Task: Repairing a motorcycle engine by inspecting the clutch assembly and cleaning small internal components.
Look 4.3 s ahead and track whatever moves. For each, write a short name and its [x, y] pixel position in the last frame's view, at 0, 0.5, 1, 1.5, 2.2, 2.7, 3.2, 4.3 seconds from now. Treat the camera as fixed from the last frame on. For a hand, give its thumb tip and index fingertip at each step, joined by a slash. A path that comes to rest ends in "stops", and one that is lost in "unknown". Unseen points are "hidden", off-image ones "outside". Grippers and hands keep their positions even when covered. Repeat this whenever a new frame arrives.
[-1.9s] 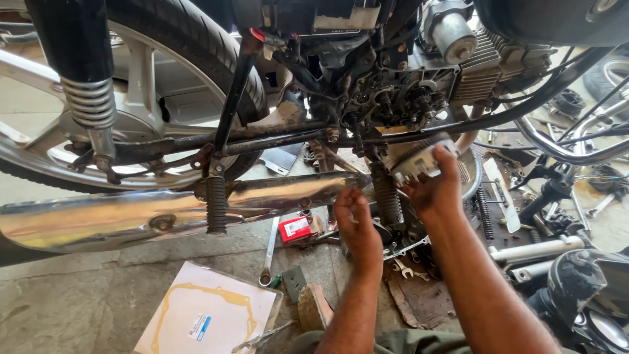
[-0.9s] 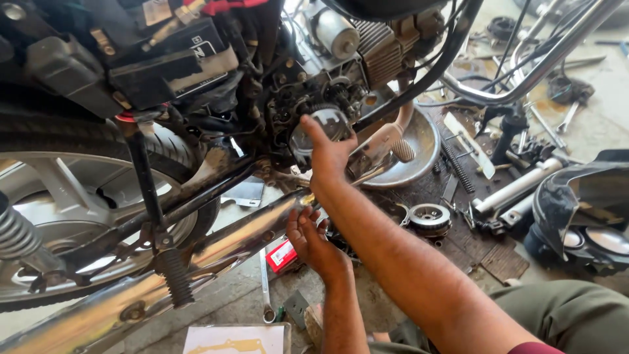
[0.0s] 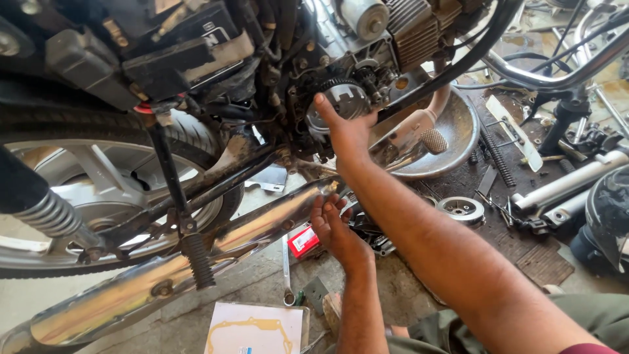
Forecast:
left hand: [328, 206]/[321, 197] [327, 207]/[322, 197] [327, 208]/[322, 198] [329, 208]/[326, 198] [330, 208]/[322, 199] [336, 203]/[326, 194] [344, 203]/[336, 196] [355, 196]/[346, 189]
right hand: [319, 100]/[379, 111] [322, 101]/[355, 122] [311, 106]/[366, 109] [311, 102]/[371, 111] [377, 146]/[370, 149] [409, 270]/[409, 268] [485, 231]/[485, 232] [495, 162]/[509, 163]

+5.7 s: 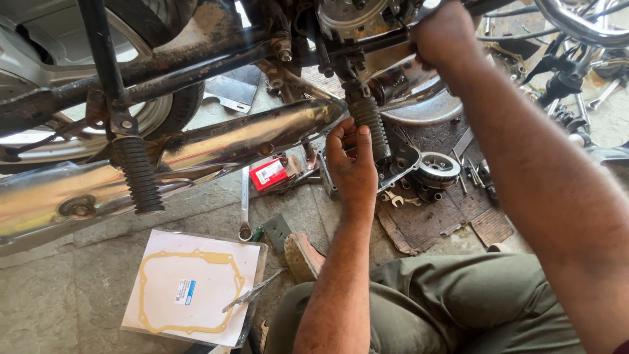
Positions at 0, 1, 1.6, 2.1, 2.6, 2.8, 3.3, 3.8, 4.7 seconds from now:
small square mesh oil strainer: hidden hidden hidden hidden hidden hidden [417, 83] [503, 196] [465, 193]
left hand: [365, 130]/[354, 121] [364, 130]/[352, 121] [368, 133]/[358, 124] [370, 136]/[359, 127] [367, 133]/[356, 124] [367, 132]/[356, 124] [369, 131]/[360, 123] [444, 177]/[445, 169] [471, 204]/[463, 186]

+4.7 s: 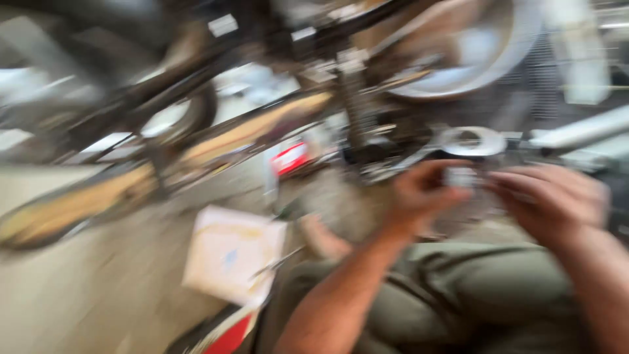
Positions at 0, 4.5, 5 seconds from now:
right hand: [493, 183]/[498, 177] outside outside

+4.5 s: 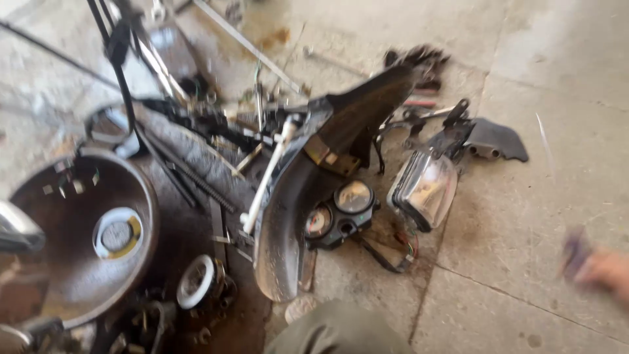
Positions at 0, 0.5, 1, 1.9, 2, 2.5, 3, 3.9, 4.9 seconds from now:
dirty brown rag: [418, 67] [418, 67] [460, 32] outside outside outside outside outside outside
long screwdriver with purple and black handle: [564, 216] [479, 274] [479, 274] hidden hidden hidden hidden hidden hidden
right hand: [576, 288]/[565, 276] [476, 80]/[473, 77] [474, 88]/[461, 81] outside [170, 336]/[162, 338] outside outside outside outside

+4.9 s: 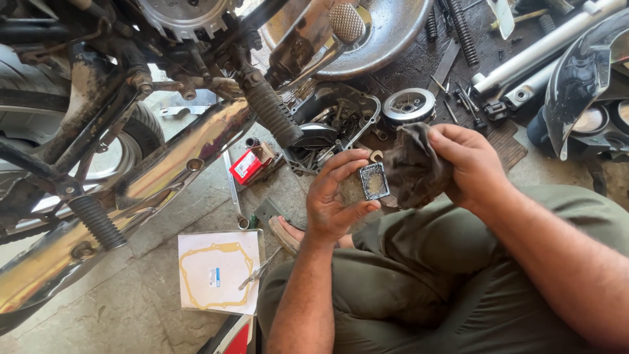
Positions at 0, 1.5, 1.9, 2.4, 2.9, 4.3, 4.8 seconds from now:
small square mesh oil strainer: [374, 181] [371, 187] [368, 187] [369, 183] [362, 184] hidden [369, 166]
dirty brown rag: [415, 167] [387, 178] [387, 173] [393, 177] [393, 172] [384, 171] [386, 168]
left hand: [380, 206]/[366, 164] [378, 210]/[367, 167] [374, 209]/[365, 165] [365, 205]/[361, 162] [356, 200]/[358, 162] [372, 190]/[373, 156] [368, 188]/[370, 157]
right hand: [429, 138]/[418, 144] [388, 191]/[392, 182] [384, 193]/[389, 183] [406, 180]/[404, 171] [405, 168]/[402, 157] [381, 180]/[378, 173] [384, 178]/[382, 170]

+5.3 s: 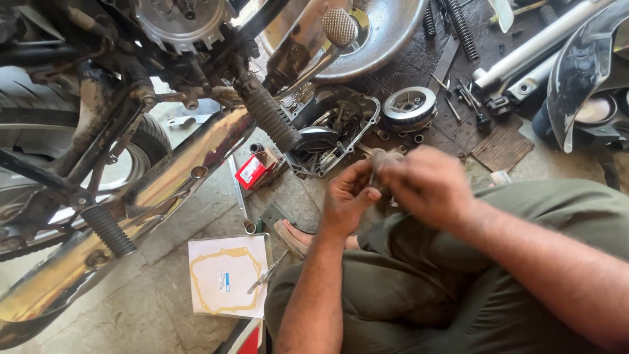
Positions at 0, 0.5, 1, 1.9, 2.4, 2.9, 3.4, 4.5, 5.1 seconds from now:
small square mesh oil strainer: [374, 175] [370, 174] [370, 178] [365, 185] [361, 181] [358, 178] [361, 178] hidden hidden
dirty brown rag: [387, 172] [384, 177] [387, 172] [383, 174] [390, 170] [386, 171] [386, 173] [385, 168] [376, 164]
left hand: [374, 195]/[376, 164] [371, 196]/[371, 163] [372, 202]/[372, 168] [366, 201]/[366, 166] [365, 198]/[365, 162] [358, 198]/[361, 163] [360, 197]/[363, 163] [372, 198]/[374, 166] [371, 199]/[372, 169]
right hand: [386, 184]/[383, 175] [387, 186]/[385, 178] [385, 190]/[382, 181] [389, 193]/[382, 184] [382, 203]/[376, 186] [385, 195]/[380, 187] [385, 193]/[381, 185] [384, 188]/[385, 179] [385, 187]/[383, 178]

